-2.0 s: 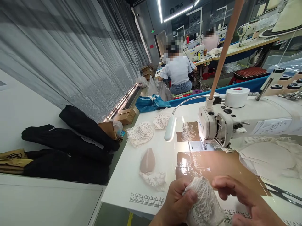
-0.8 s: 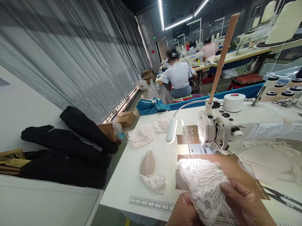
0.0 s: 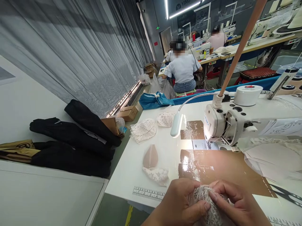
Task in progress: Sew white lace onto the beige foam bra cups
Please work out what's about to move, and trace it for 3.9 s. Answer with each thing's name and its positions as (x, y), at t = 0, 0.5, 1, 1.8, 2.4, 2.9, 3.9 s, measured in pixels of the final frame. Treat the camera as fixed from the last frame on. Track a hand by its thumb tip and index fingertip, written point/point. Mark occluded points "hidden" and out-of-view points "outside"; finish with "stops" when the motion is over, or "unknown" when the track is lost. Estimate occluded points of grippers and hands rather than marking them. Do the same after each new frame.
beige foam bra cup with white lace: (207, 206) (210, 207) (216, 204) (198, 154) (202, 157) (200, 153) (197, 146)
left hand: (210, 206)/(208, 204) (211, 195)/(207, 198) (220, 196)/(211, 195) (215, 167)/(212, 170) (208, 154)/(210, 153) (211, 165)/(209, 149) (202, 150)/(207, 144)
right hand: (209, 193)/(213, 206) (211, 192)/(210, 191) (216, 185)/(221, 196) (220, 163)/(216, 169) (222, 160)/(210, 159) (220, 161)/(211, 163) (222, 162)/(207, 154)

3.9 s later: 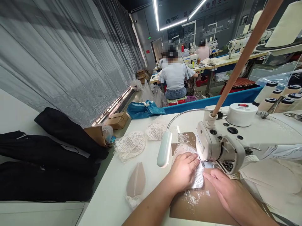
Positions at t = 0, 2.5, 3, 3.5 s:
beige foam bra cup with white lace: (191, 164) (141, 192) stops
beige foam bra cup with white lace: (136, 185) hidden outside outside
left hand: (197, 171)/(202, 162) outside/(168, 197) outside outside

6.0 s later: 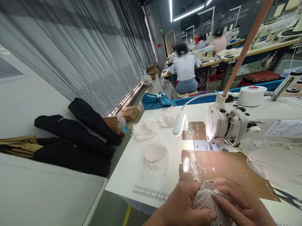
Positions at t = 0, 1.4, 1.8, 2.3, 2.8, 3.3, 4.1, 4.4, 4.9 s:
beige foam bra cup with white lace: (209, 203) (219, 200) (184, 143) (200, 153) (201, 151) (200, 146) (205, 170) (210, 176) (210, 171)
left hand: (220, 219)/(219, 208) (220, 188)/(210, 192) (185, 147)/(185, 155) (214, 164)/(211, 169) (210, 157)/(213, 153) (208, 151)/(212, 148) (201, 179)/(216, 181) (211, 168)/(215, 162) (209, 166)/(212, 152)

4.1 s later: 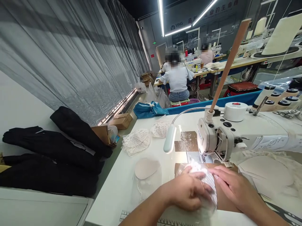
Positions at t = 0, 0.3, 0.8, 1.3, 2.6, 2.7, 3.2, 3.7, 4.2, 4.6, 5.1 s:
beige foam bra cup with white lace: (201, 187) (206, 194) (205, 188) (198, 177) (192, 174) (191, 174) (191, 174) (191, 174) (192, 173) (191, 167) (188, 157)
left hand: (197, 199)/(212, 200) (206, 186)/(210, 178) (204, 182)/(206, 165) (197, 176)/(203, 168) (202, 186)/(210, 184) (202, 187)/(211, 183) (200, 188)/(210, 184) (204, 189)/(211, 182) (201, 188)/(207, 179) (198, 180)/(205, 167) (198, 169)/(205, 165)
right hand: (218, 176)/(209, 172) (218, 177)/(207, 174) (221, 175)/(207, 170) (220, 176)/(210, 174) (230, 197)/(213, 191) (232, 198)/(213, 190) (230, 196)/(214, 191) (227, 192)/(212, 188) (230, 195)/(211, 185) (223, 184)/(212, 182) (220, 175)/(204, 166)

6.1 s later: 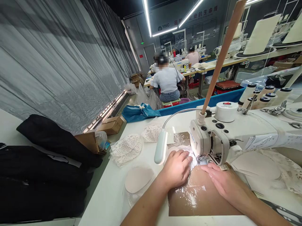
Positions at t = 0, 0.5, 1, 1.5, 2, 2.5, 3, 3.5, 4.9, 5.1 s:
beige foam bra cup with white lace: (182, 160) (193, 182) (193, 182) (191, 178) (191, 177) (191, 177) (188, 170) (186, 163) (184, 160) (183, 159)
left hand: (190, 169)/(193, 161) (196, 179)/(192, 178) (201, 183)/(201, 171) (198, 178)/(199, 167) (201, 184)/(201, 173) (202, 187)/(201, 170) (197, 178)/(202, 167) (198, 172)/(200, 165) (200, 179)/(202, 169) (200, 178)/(201, 166)
right hand: (213, 173)/(200, 168) (214, 173)/(202, 169) (214, 176)/(201, 173) (210, 182)/(204, 183) (209, 185)/(207, 189) (215, 176)/(201, 171) (214, 175)/(200, 168) stops

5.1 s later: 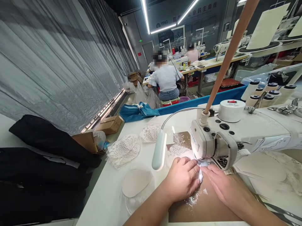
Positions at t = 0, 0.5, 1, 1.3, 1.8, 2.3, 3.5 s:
left hand: (202, 181)/(202, 168) (199, 181)/(200, 172) (198, 179)/(199, 177) (195, 174)/(196, 178) (197, 176)/(197, 179) (200, 182)/(198, 180) (200, 177)/(200, 170)
right hand: (215, 178)/(201, 169) (215, 178)/(202, 173) (217, 181)/(202, 177) (215, 178)/(202, 176) (216, 180)/(203, 176) (214, 178)/(201, 173) (217, 178)/(201, 171)

